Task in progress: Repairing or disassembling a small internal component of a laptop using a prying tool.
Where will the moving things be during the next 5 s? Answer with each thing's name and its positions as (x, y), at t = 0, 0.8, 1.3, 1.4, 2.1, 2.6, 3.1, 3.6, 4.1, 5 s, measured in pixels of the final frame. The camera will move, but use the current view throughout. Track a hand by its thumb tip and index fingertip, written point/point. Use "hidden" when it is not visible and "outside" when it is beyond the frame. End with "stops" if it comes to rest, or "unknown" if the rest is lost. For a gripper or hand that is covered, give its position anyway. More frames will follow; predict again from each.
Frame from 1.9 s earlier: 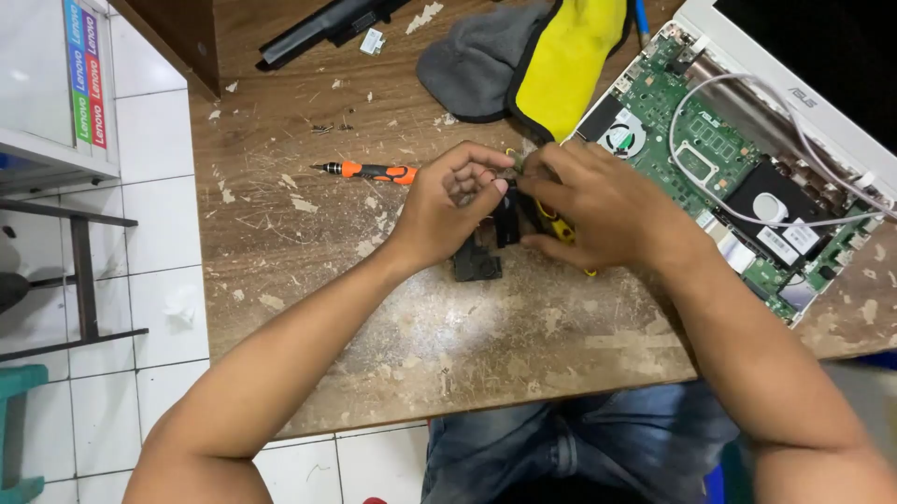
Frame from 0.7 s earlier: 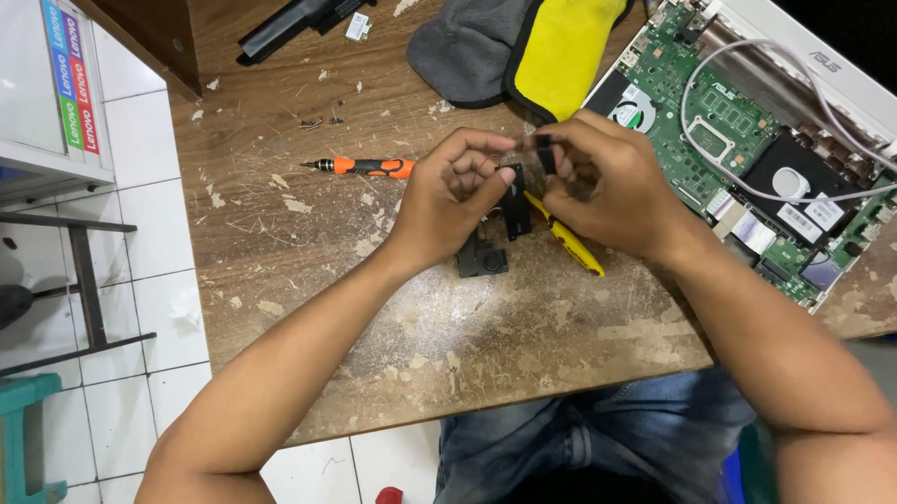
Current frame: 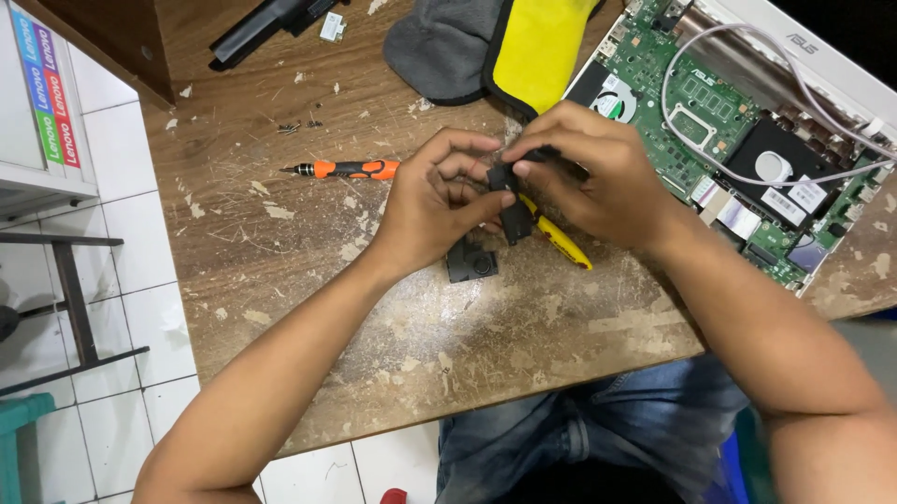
black laptop speaker module with thin wires: (509, 203) (496, 208) (499, 207) (499, 205) (490, 210) (490, 211) (490, 210) (489, 209) (498, 205) (492, 209)
small black prying tool: (552, 158) (539, 166) (542, 164) (545, 161) (528, 187) (527, 190) (527, 189) (527, 190) (540, 171) (534, 180)
right hand: (517, 167)/(507, 157) (510, 168)/(501, 163) (517, 161)/(510, 158) (515, 161)/(509, 157) (507, 190)/(500, 190) (505, 192)/(501, 191) (506, 193)/(500, 192) (505, 194)/(498, 193) (511, 172)/(507, 170) (508, 187)/(499, 183)

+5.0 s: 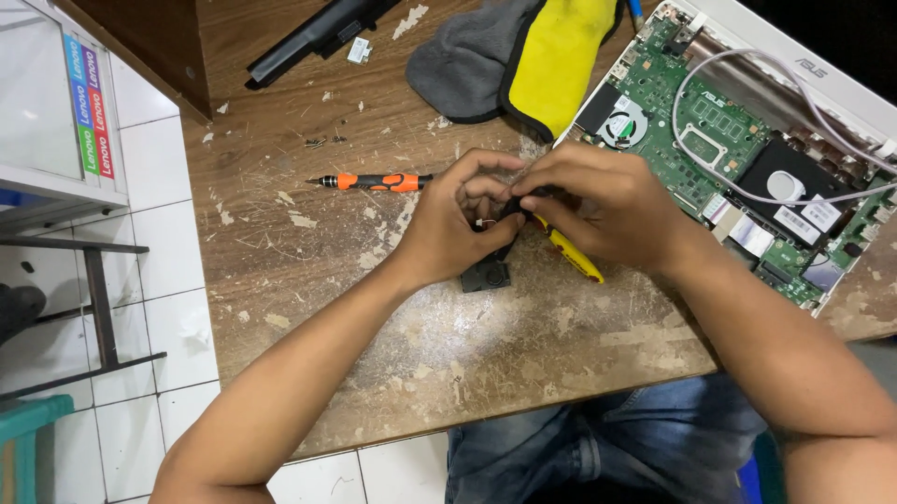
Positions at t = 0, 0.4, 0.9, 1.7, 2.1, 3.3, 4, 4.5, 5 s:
right hand: (525, 199)/(517, 195) (528, 205)/(516, 205) (526, 200)/(515, 195) (532, 200)/(520, 191) (531, 201)/(523, 195) (540, 184)/(532, 181) (530, 201)/(519, 193) (533, 192)/(524, 187) (540, 184)/(531, 177)

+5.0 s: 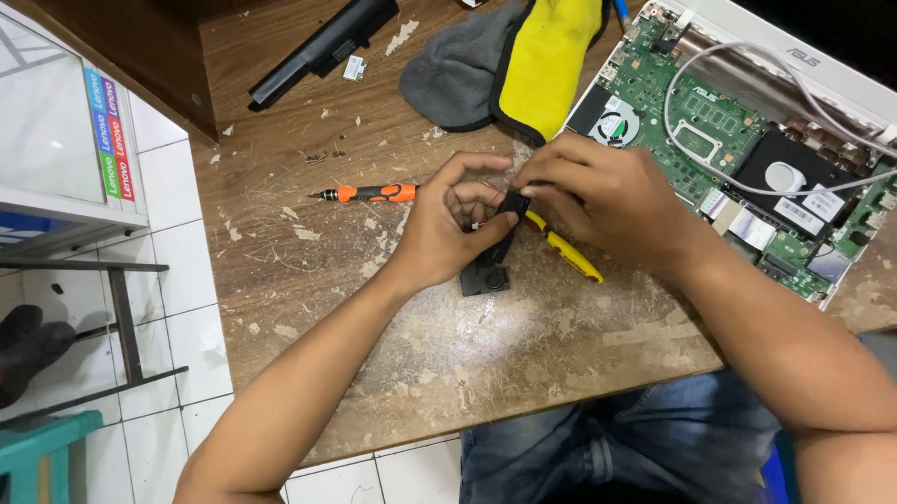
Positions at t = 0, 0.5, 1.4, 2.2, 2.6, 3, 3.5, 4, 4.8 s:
small black prying tool: (540, 185) (542, 187) (545, 186) (539, 189) (545, 184) (536, 196) (532, 203) (534, 198) hidden
right hand: (529, 188)/(521, 183) (523, 197)/(512, 191) (527, 201)/(516, 192) (527, 195)/(516, 190) (530, 189)/(526, 185) (525, 206)/(514, 199) (512, 217)/(499, 209) (515, 208)/(506, 204) (524, 205)/(515, 205)

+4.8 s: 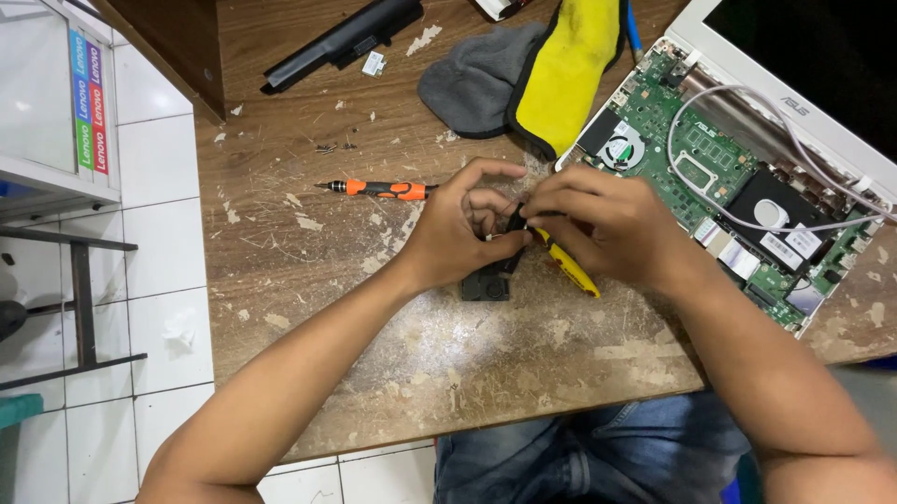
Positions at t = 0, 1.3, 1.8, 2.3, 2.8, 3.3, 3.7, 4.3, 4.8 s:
black laptop speaker module with thin wires: (513, 239) (518, 234) (520, 232) (524, 229) (525, 228) (530, 231) stops
left hand: (527, 240)/(524, 173) (526, 235)/(523, 174) (527, 231)/(520, 176) (533, 236)/(526, 179) (535, 237)/(530, 182) (537, 244)/(537, 177) (539, 248)/(534, 150) (541, 243)/(542, 143) (540, 245)/(542, 149)
right hand: (537, 216)/(528, 214) (543, 198)/(538, 193) (554, 187)/(551, 181) (548, 193)/(543, 189) (542, 198)/(537, 195) (538, 200)/(533, 195) (536, 204)/(530, 201) (551, 192)/(542, 193) (544, 204)/(536, 204)

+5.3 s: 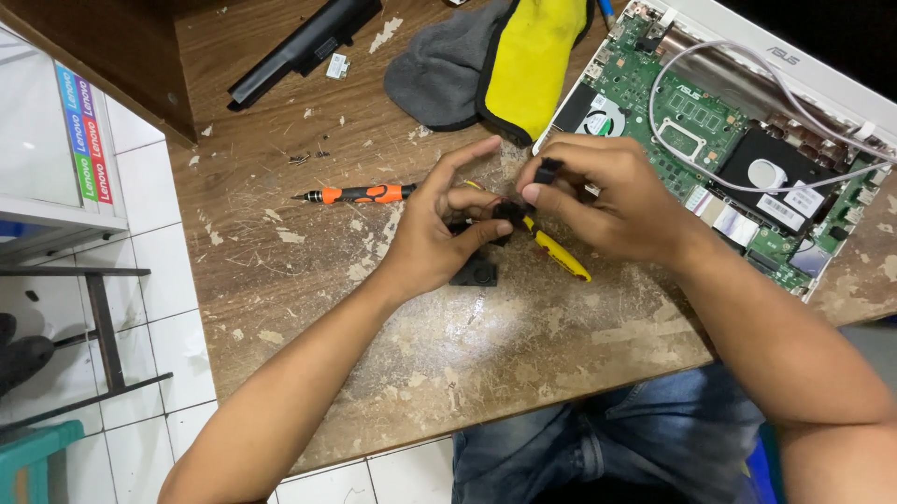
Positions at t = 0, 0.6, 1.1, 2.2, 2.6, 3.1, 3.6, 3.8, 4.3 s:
small black prying tool: (547, 171) (544, 174) (540, 167) (550, 163) (541, 180) (524, 200) (539, 178) (528, 189) (516, 203)
left hand: (515, 222)/(497, 127) (512, 226)/(491, 137) stops
right hand: (526, 189)/(517, 194) (516, 187)/(508, 184) (517, 181)/(513, 177) (525, 173)/(515, 169) (517, 186)/(507, 182) (506, 205)/(496, 204) (515, 181)/(508, 180) (511, 199)/(499, 194) (494, 212)/(484, 210)

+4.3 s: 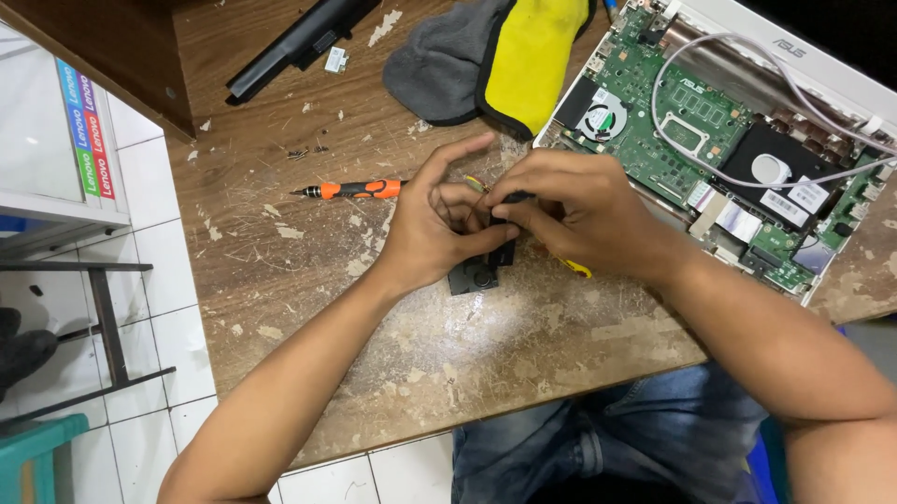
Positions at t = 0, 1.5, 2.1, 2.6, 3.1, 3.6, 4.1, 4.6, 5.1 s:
black laptop speaker module with thin wires: (502, 232) (501, 225) (502, 220) stops
small black prying tool: (514, 199) (536, 171) (519, 179) (539, 179) (543, 170) (536, 170) (550, 162) (552, 176) (533, 188)
left hand: (516, 234)/(489, 135) (513, 231)/(487, 141) (516, 231)/(502, 167) (515, 223)/(505, 172) (514, 222)/(498, 166) (520, 226)/(506, 170) (518, 224)/(501, 166) (510, 218)/(497, 178) (508, 219)/(494, 175)
right hand: (492, 208)/(482, 206) (511, 181)/(504, 175) (502, 191)/(491, 179) (513, 189)/(506, 181) (514, 184)/(510, 177) (514, 185)/(508, 179) (526, 170)/(518, 165) (520, 184)/(515, 180) (513, 188)/(506, 187)

